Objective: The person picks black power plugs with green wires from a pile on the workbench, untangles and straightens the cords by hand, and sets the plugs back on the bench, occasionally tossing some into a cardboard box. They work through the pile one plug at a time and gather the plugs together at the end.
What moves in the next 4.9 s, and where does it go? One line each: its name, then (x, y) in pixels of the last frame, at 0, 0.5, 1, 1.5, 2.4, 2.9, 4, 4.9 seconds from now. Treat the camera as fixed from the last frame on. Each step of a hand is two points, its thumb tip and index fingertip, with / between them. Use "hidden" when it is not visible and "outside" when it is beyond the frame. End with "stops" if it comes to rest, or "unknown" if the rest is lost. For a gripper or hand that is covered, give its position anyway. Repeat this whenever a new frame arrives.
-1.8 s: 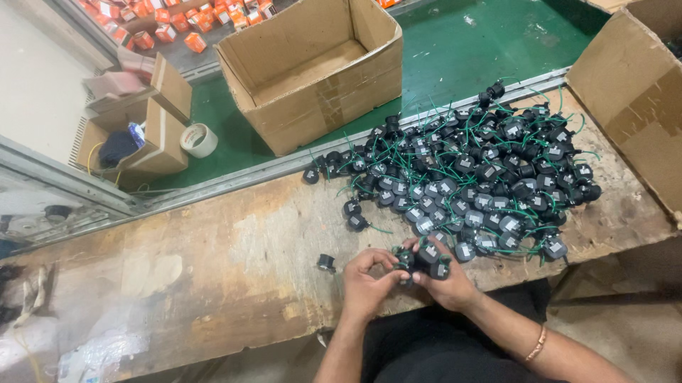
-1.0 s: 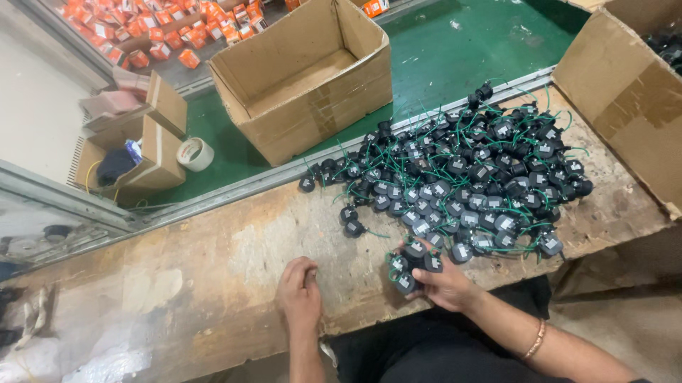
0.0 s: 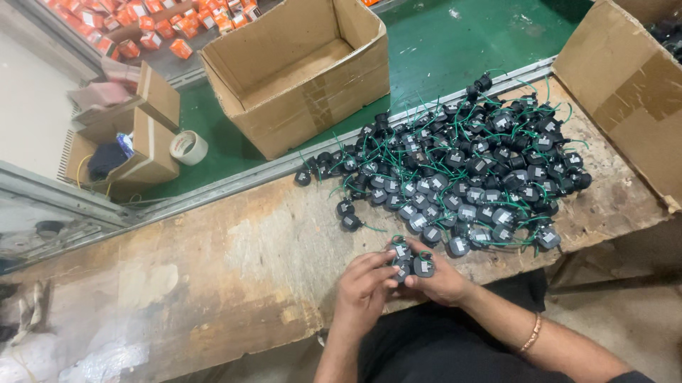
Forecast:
bunch of black plugs with green wires: (411, 261) (421, 259) (484, 241) hidden hidden hidden hidden hidden
black plug with green wire: (345, 209) (345, 209) (345, 209) (345, 209) (341, 240) (404, 262) (402, 274) (404, 262)
left hand: (395, 280)/(393, 269) (408, 270)/(395, 261) (348, 259)/(338, 249) (351, 254)/(340, 243) (355, 237)/(346, 228) (401, 265)/(395, 251) (398, 276)/(391, 267) (380, 257)/(388, 239)
right hand: (401, 281)/(386, 239) (417, 279)/(402, 230) (487, 268)/(477, 216) (640, 94)/(656, 57) (394, 277)/(381, 248) (395, 269)/(386, 234) (389, 281)/(382, 262) (399, 272)/(390, 238)

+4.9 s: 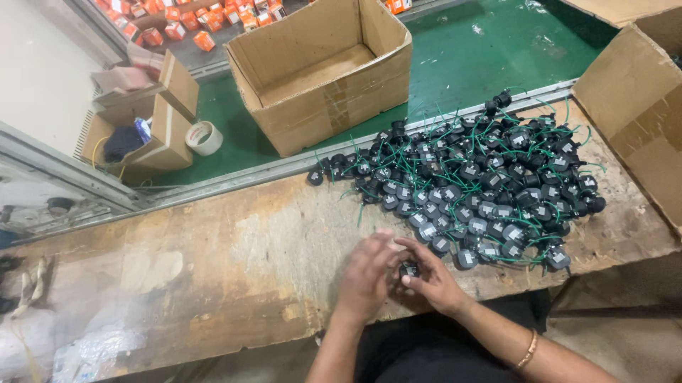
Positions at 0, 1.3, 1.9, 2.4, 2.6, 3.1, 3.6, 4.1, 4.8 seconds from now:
black plug with green wire: (315, 177) (315, 177) (324, 226) (330, 263) (396, 283) (403, 291) (415, 293) (422, 284) (420, 295)
black plug with green wire: hidden hidden hidden (341, 225) (341, 225) (341, 225) (338, 226) (404, 280) (399, 291)
black plug with green wire: hidden hidden (349, 200) (352, 218) stops
left hand: (384, 263)/(394, 246) (398, 262)/(389, 246) (363, 202)/(352, 178) (344, 259)/(332, 248) (392, 284)/(391, 274) (402, 288)/(388, 280) (346, 247)/(343, 225) (394, 268)/(396, 262) (369, 259)/(366, 250)
right hand: (402, 280)/(395, 245) (401, 288)/(397, 266) (400, 284)/(391, 278) (398, 285)/(390, 273) (395, 300)/(391, 269) (394, 302)/(388, 280) (391, 302)/(406, 291) (398, 297)/(391, 257) (396, 306)/(392, 285)

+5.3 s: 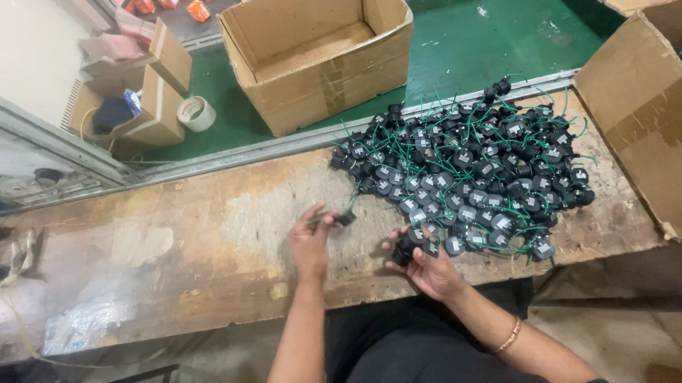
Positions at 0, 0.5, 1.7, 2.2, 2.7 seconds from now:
black plug with green wire: (418, 237) (420, 261) hidden hidden hidden
black plug with green wire: (344, 218) (387, 257) hidden hidden hidden
pile of black plugs with green wires: (467, 173) (467, 173) (467, 173) (463, 172) (446, 169)
left hand: (335, 217)/(331, 203) (377, 255)/(382, 245) (373, 251)/(367, 241) (436, 276)/(426, 229) (421, 267)/(393, 217)
right hand: (414, 249)/(401, 227) (389, 265)/(392, 240) (651, 181)/outside (493, 261)/(543, 198) (430, 249)/(459, 181)

